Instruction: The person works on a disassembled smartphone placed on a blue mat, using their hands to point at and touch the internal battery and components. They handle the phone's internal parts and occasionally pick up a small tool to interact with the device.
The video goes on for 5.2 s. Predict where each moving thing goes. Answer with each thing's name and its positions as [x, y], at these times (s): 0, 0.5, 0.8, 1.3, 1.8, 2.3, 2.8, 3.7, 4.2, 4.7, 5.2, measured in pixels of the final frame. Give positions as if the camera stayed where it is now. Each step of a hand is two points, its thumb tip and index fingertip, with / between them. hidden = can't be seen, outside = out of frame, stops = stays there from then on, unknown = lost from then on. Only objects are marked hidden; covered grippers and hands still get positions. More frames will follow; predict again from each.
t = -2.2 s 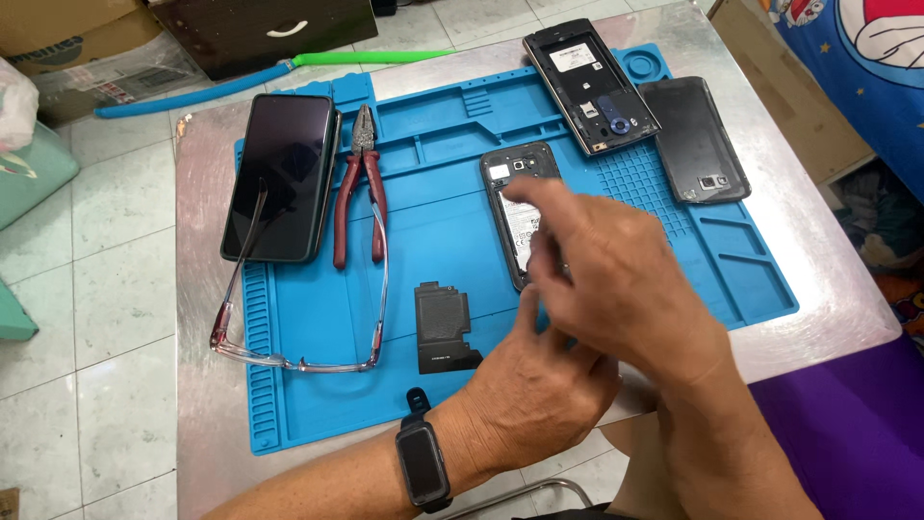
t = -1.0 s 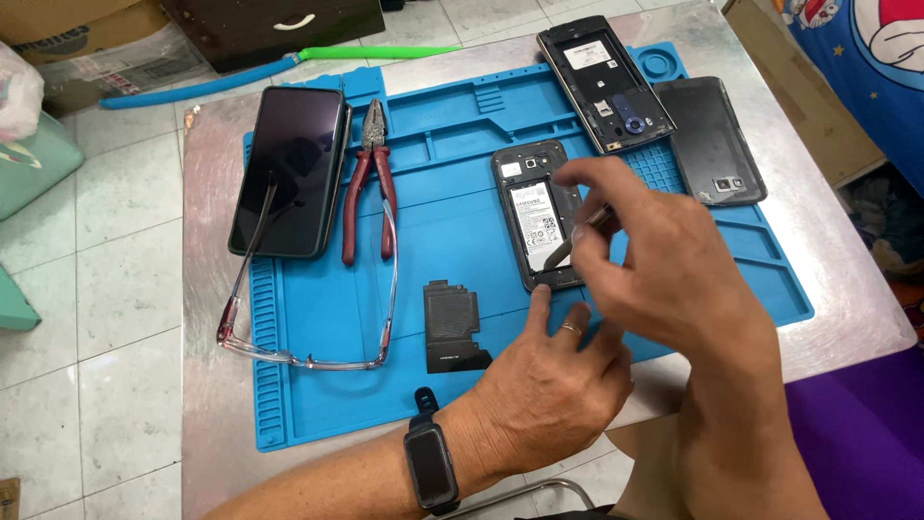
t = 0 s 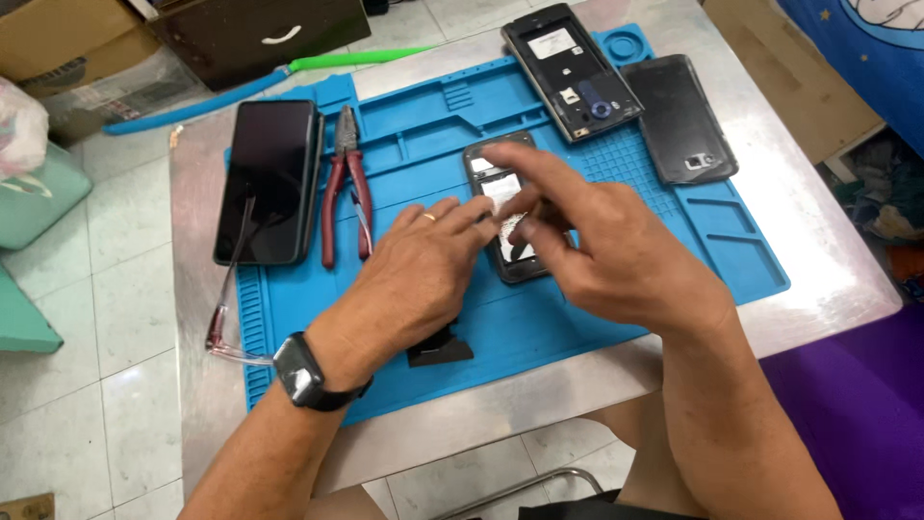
small precision screwdriver: [534, 221] [533, 220] [533, 221] [532, 225] [531, 224] [539, 230] [528, 235] [528, 239] [525, 235] [525, 228] [516, 238]
left hand: [467, 244]/[498, 233] [491, 280]/[501, 234] [493, 280]/[500, 232] [493, 282]/[501, 235] [493, 282]/[499, 233] [493, 282]/[498, 232] [492, 281]/[496, 239] [491, 283]/[496, 237] [481, 265]/[495, 236] [480, 264]/[497, 235] [470, 264]/[494, 236]
right hand: [538, 228]/[488, 150] [535, 211]/[493, 154] [525, 212]/[492, 159] [541, 224]/[488, 167] [536, 223]/[487, 172] [493, 235]/[490, 186] [534, 230]/[485, 170] [532, 249]/[489, 169] [527, 239]/[488, 160] [519, 232]/[488, 148] [509, 228]/[478, 168]

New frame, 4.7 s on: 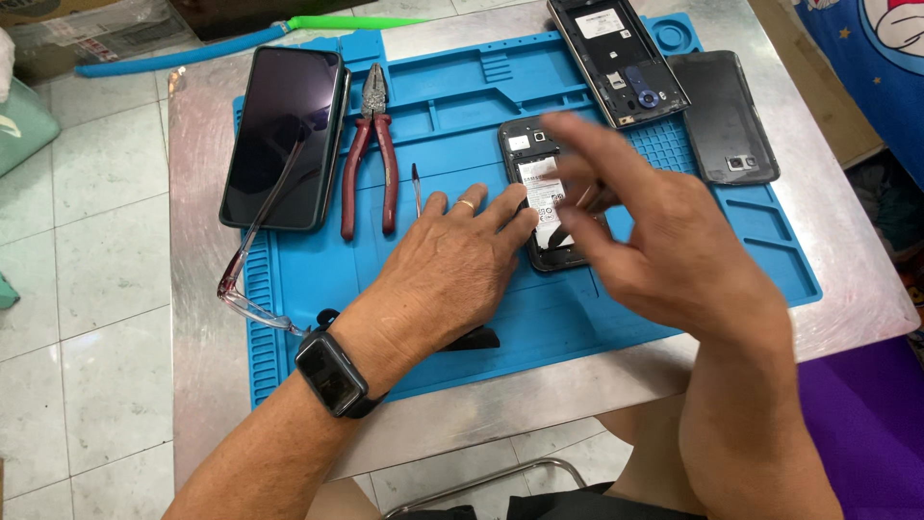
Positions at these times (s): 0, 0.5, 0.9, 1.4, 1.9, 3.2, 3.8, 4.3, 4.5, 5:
small precision screwdriver: [577, 211] [568, 221] [588, 201] [582, 209] hidden [586, 94] [590, 93] [580, 106] [575, 112] [592, 85]
left hand: [510, 247]/[528, 217] [499, 245]/[526, 218] [508, 242]/[526, 219] [502, 248]/[529, 218] [527, 251]/[533, 203] [511, 263]/[547, 213] stops
right hand: [567, 215]/[550, 118] [558, 209]/[538, 139] [569, 201]/[558, 125] [559, 212]/[549, 142] outside [606, 31]/[578, 33] [594, 64]/[564, 43] [589, 44]/[568, 20] [584, 68]/[558, 12] [555, 58]/[570, 17]

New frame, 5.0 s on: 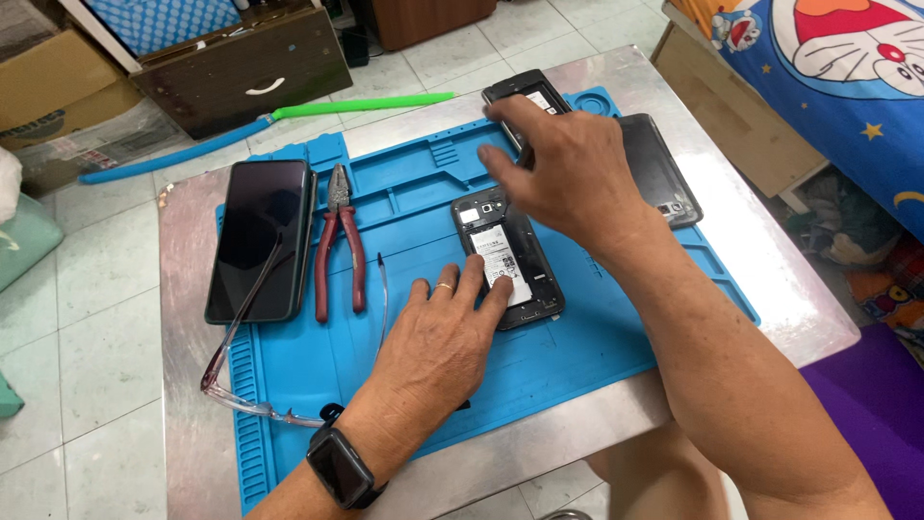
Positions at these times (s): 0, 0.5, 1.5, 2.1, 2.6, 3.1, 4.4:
right hand: [484, 149]/[492, 116] [522, 138]/[494, 119] [519, 159]/[483, 122] [519, 140]/[498, 117] [490, 160]/[487, 113] [493, 181]/[467, 105] [496, 169]/[477, 103]

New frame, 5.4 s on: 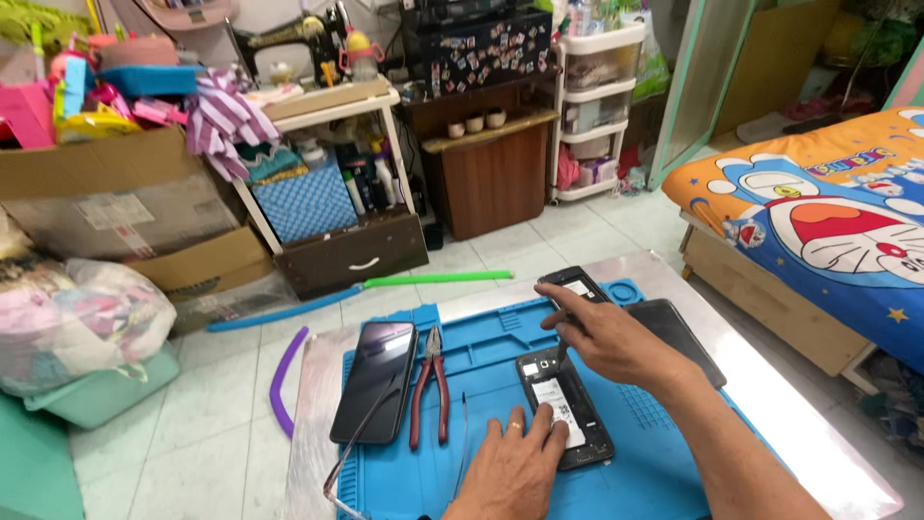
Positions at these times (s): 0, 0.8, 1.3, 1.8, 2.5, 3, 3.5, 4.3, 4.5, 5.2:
left hand: [560, 460]/[564, 424] [564, 479]/[564, 428] [562, 472]/[564, 429] [548, 461]/[563, 426] [562, 472]/[565, 426] [561, 473]/[566, 428] [558, 470]/[566, 425] [555, 466]/[566, 425] [555, 464]/[566, 425] [551, 455]/[562, 427]
right hand: [563, 326]/[536, 286] [554, 329]/[536, 303] [548, 331]/[531, 310] [545, 332]/[533, 305] [554, 326]/[536, 302] [554, 324]/[537, 299] [554, 331]/[530, 309] [556, 334]/[535, 302] [557, 329]/[540, 299] [558, 327]/[543, 298]

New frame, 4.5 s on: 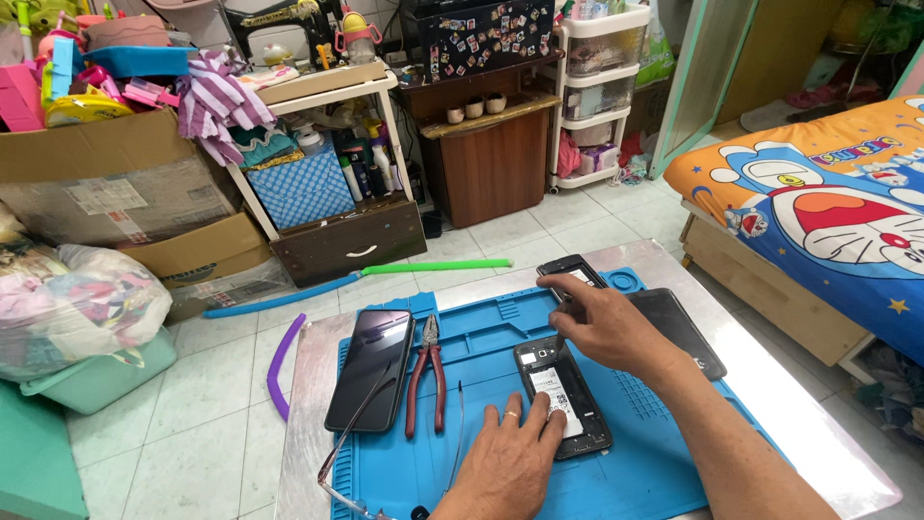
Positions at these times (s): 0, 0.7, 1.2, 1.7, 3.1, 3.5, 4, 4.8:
small precision screwdriver: [560, 335] [565, 329] [568, 330] [546, 336] hidden [533, 329] [534, 340] [519, 329]
right hand: [554, 317]/[537, 286] [555, 315]/[541, 285] [557, 313]/[554, 290] [542, 322]/[529, 297] [517, 336]/[500, 325] [536, 337]/[522, 317] [535, 336]/[507, 310] [519, 332]/[496, 305]

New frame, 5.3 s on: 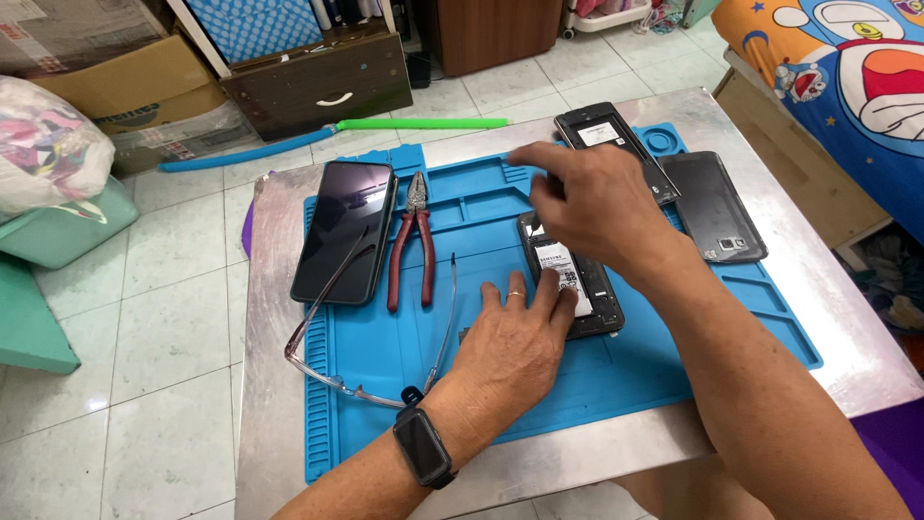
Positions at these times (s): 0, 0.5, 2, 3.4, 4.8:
small precision screwdriver: [543, 207] [545, 183] hidden [541, 207] [550, 186]
right hand: [538, 180]/[513, 163] [539, 206]/[502, 134] [526, 182]/[527, 138] [529, 186]/[512, 139] [551, 164]/[537, 125]

